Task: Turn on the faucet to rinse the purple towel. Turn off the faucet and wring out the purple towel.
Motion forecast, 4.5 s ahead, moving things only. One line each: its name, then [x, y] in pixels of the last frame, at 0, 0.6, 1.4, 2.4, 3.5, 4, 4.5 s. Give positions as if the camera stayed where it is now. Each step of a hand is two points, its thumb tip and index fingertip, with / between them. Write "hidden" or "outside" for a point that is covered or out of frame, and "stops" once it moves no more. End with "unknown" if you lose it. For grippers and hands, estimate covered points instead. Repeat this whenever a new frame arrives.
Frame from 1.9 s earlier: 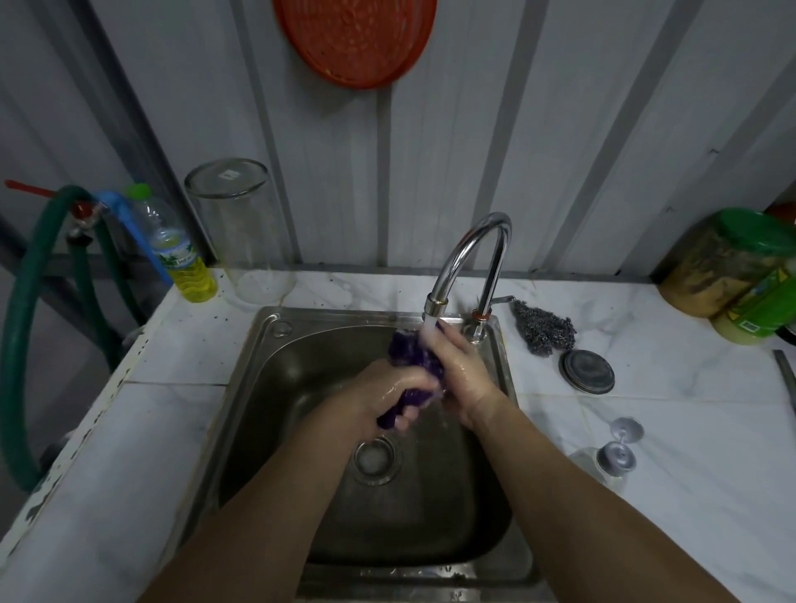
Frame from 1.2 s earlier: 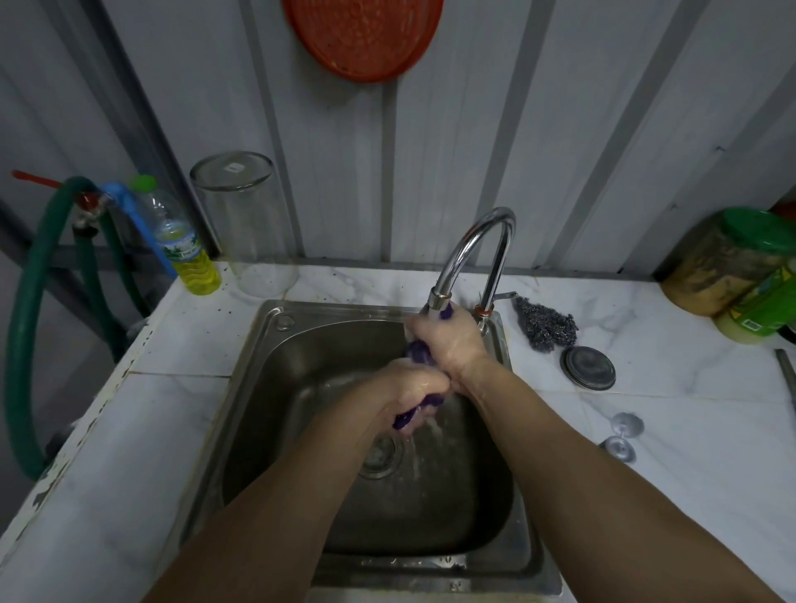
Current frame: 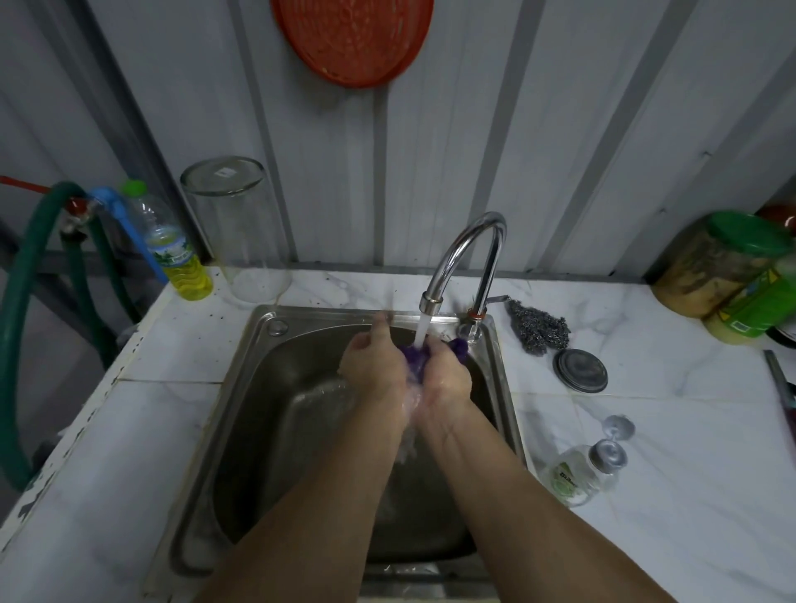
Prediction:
left hand: [380, 315]/[392, 332] [434, 392]/[428, 386] [438, 381]/[432, 388] [375, 302]/[386, 329] [379, 323]/[400, 336] [443, 373]/[443, 366] [422, 356]/[421, 350]
right hand: [421, 343]/[411, 344] [405, 325]/[402, 320] [416, 333]/[413, 325] [423, 331]/[417, 334] [434, 330]/[421, 344] [451, 308]/[437, 331] [522, 261]/[507, 285]

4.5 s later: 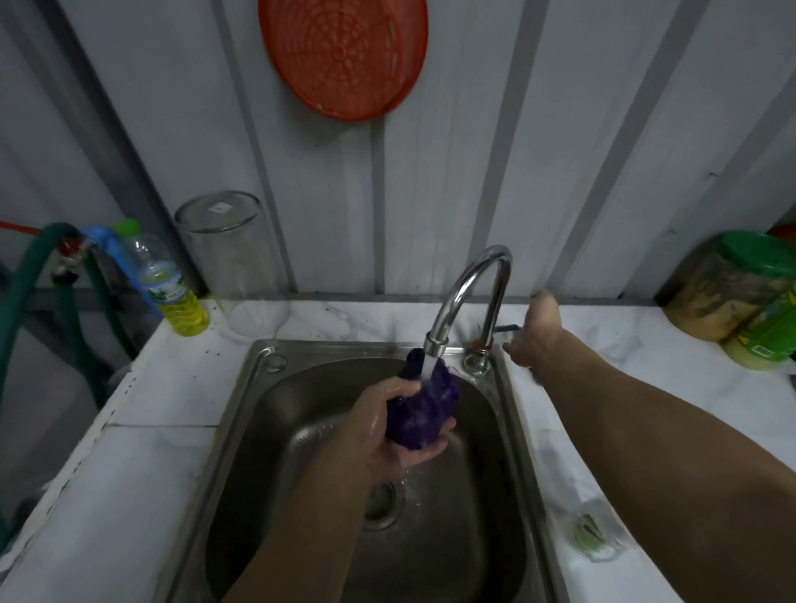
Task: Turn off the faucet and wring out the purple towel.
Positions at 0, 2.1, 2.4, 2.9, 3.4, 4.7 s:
purple towel: [423, 403] [427, 390] [436, 439] [448, 444] [454, 388] [446, 461]
metal faucet lever: [505, 328] [489, 348] stops
left hand: [427, 399]/[426, 390] [434, 445]/[428, 436] [459, 446]/[472, 473] [488, 498]/[474, 480] [446, 460]/[441, 458] [451, 473]/[443, 425]
right hand: [528, 290]/[514, 313] [403, 393]/[411, 394] [451, 373]/[412, 379] [422, 388]/[417, 390] [434, 383]/[433, 401] [471, 400]/[450, 358]

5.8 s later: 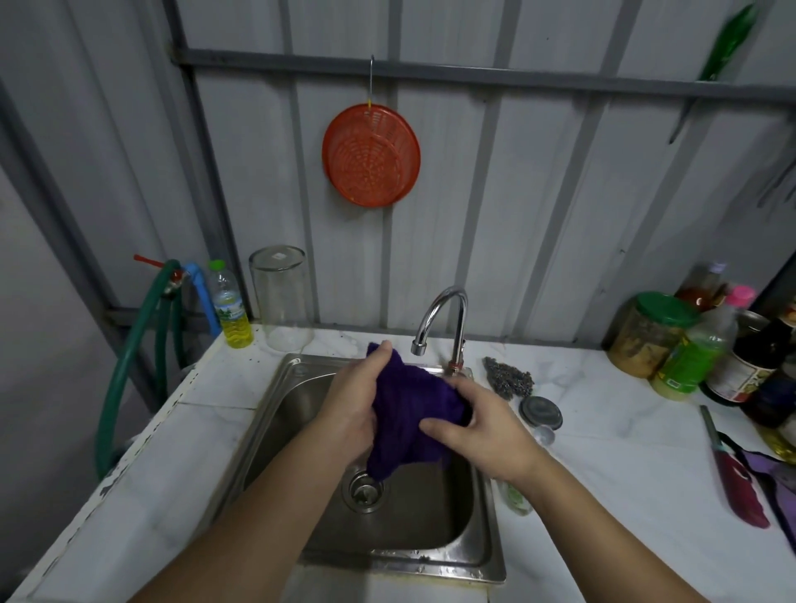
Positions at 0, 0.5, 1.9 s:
purple towel: [410, 408] [461, 438] [548, 599]
left hand: [399, 347]/[407, 363] [452, 450]/[440, 409] [525, 571]/[509, 554]
right hand: [420, 422]/[424, 387] [477, 422]/[474, 407] [565, 593]/[575, 596]

